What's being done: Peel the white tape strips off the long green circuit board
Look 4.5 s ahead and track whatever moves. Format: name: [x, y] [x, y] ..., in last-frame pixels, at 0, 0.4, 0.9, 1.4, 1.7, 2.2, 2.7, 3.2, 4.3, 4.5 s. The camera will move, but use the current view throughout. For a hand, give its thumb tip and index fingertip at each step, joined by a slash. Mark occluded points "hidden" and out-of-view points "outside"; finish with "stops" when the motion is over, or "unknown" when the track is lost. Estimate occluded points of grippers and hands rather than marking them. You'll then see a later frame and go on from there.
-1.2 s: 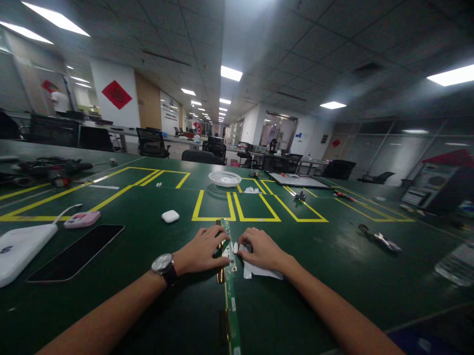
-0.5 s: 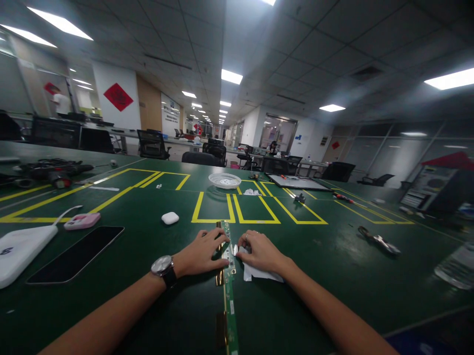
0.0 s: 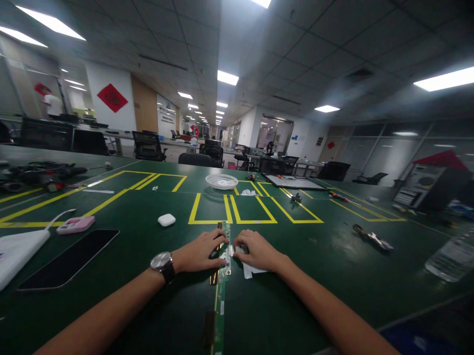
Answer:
long green circuit board: [222, 277] [223, 279] [222, 279] [224, 276] [224, 269] [240, 226] [244, 227] [238, 233] [233, 271] [233, 273]
white ribbon cable with tape strips: [255, 268] [255, 271] [253, 268] [256, 268] [257, 270] [272, 246] [273, 250] [276, 255] [274, 252] [267, 253]
left hand: [228, 264]/[232, 245] [228, 262]/[229, 245] [228, 263]/[231, 245] [227, 262]/[234, 244] [218, 229]/[222, 222] [217, 232]/[221, 224] [223, 240]/[228, 230] [219, 231]/[223, 225] [231, 256]/[234, 244] [231, 256]/[235, 243]
right hand: [235, 255]/[234, 249] [235, 255]/[237, 248] [235, 255]/[234, 250] [235, 254]/[232, 246] [236, 249]/[225, 248] [268, 224]/[267, 223] [268, 228]/[266, 223] [252, 232]/[249, 227] [266, 230]/[268, 228] [257, 238]/[252, 237]

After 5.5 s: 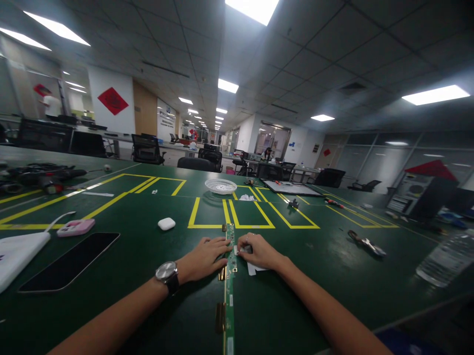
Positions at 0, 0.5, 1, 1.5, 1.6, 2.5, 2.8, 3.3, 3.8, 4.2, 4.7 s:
long green circuit board: [230, 275] [231, 273] [267, 227] [284, 226] [283, 226] [284, 225] [284, 225] [284, 225] [280, 225] [279, 225] [230, 251]
white ribbon cable with tape strips: [256, 268] [257, 268] [284, 239] [296, 244] [296, 244] [275, 250] [264, 273] [261, 279] stops
left hand: [230, 261]/[238, 251] [225, 244]/[233, 238] [215, 232]/[219, 227] [223, 246]/[226, 240] [223, 247]/[226, 240] [222, 249]/[228, 239] [221, 246]/[227, 237] [221, 247]/[227, 239] [221, 246]/[227, 239] [221, 247]/[227, 241] [220, 235]/[227, 231]
right hand: [240, 254]/[239, 252] [239, 252]/[230, 249] [281, 227]/[277, 227] [293, 227]/[293, 229] [292, 228]/[294, 228] [268, 236]/[264, 236] [251, 257]/[245, 263] [270, 225]/[270, 221] [277, 227]/[280, 229] [278, 226]/[282, 225] [246, 237]/[239, 238]

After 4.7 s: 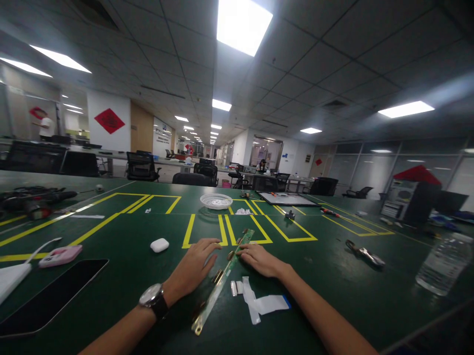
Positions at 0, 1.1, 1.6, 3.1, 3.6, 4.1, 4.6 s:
long green circuit board: [226, 271] [218, 299] [218, 298] [215, 294] [220, 280] [268, 238] [269, 239]
white ribbon cable with tape strips: [259, 301] [256, 299] [250, 297] [250, 290] [258, 274] [282, 257] [282, 260]
left hand: [215, 254]/[222, 249] [221, 276]/[224, 267] [218, 276]/[223, 270] [221, 278]/[229, 269] [202, 245]/[208, 244] [209, 263]/[214, 262] [208, 265]/[214, 265]
right hand: [242, 255]/[235, 256] [237, 290]/[230, 274] [232, 275]/[230, 269] [229, 276]/[228, 273] [242, 256]/[233, 253] [282, 242]/[282, 243] [278, 243]/[283, 240]

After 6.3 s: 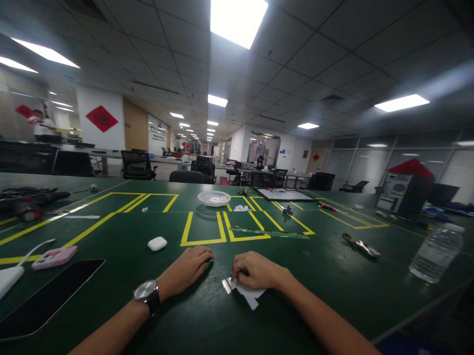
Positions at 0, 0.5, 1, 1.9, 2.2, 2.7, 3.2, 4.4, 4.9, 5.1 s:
long green circuit board: [268, 233] [268, 233] [268, 233] [269, 233] [262, 234] [215, 276] [211, 291] stops
white ribbon cable with tape strips: [246, 291] [256, 293] [263, 294] [263, 294] [263, 294] [263, 294] [264, 294] [251, 291] stops
left hand: [207, 264]/[215, 261] [207, 264]/[215, 261] [208, 264]/[215, 261] [206, 260]/[214, 257] [207, 258]/[214, 255] [211, 257]/[218, 252] [219, 273]/[229, 264] [223, 275]/[229, 263] stops
right hand: [241, 277]/[232, 283] [241, 280]/[233, 283] [247, 251]/[243, 249] [261, 238]/[266, 234] [257, 239]/[261, 235] [227, 286]/[219, 271] [249, 291]/[235, 277] [235, 269]/[234, 264] stops

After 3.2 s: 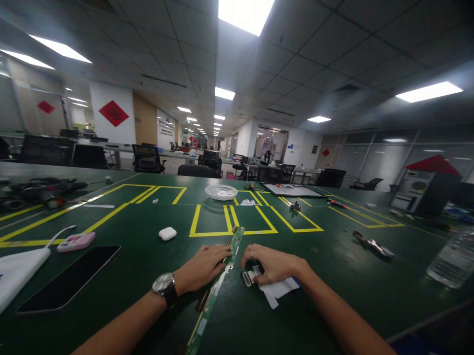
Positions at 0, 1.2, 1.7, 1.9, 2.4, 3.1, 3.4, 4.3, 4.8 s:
long green circuit board: [220, 281] [220, 285] [219, 284] [219, 284] [219, 286] [222, 285] [224, 278] [270, 231] [264, 231]
white ribbon cable with tape strips: [271, 287] [257, 283] [257, 283] [256, 283] [256, 279] [258, 277] [260, 277] [287, 259] [288, 257]
left hand: [227, 264]/[236, 256] [230, 266]/[236, 255] [230, 266]/[235, 255] [230, 267]/[235, 255] [230, 267]/[237, 256] [228, 268]/[238, 256] [224, 253]/[233, 244] [222, 253]/[228, 247] [222, 254]/[229, 248]
right hand: [255, 283]/[242, 269] [242, 261]/[241, 257] [240, 261]/[242, 257] [240, 261]/[242, 257] [239, 261]/[240, 259] [238, 262]/[240, 260] [237, 260]/[229, 257] [278, 233]/[279, 231] [284, 235]/[285, 239]

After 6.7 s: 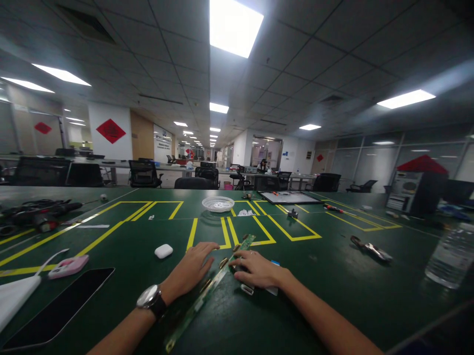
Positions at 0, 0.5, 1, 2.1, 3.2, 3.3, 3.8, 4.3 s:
long green circuit board: [219, 276] [222, 301] [218, 306] [216, 310] [215, 309] [214, 312] [208, 306] [256, 244]
white ribbon cable with tape strips: [265, 286] [255, 282] [258, 285] [256, 305] [255, 299] [255, 299] [255, 300] [282, 266]
left hand: [213, 258]/[221, 249] [225, 285]/[233, 271] [225, 285]/[232, 273] [225, 288]/[231, 274] [224, 288]/[231, 276] [224, 288]/[231, 276] [217, 258]/[222, 257] [212, 262]/[217, 254]
right hand: [236, 277]/[229, 265] [254, 291]/[238, 287] [259, 291]/[242, 285] [236, 285]/[234, 281] [234, 284]/[235, 282] [233, 284]/[235, 283] [234, 279]/[223, 282] [274, 242]/[273, 243]

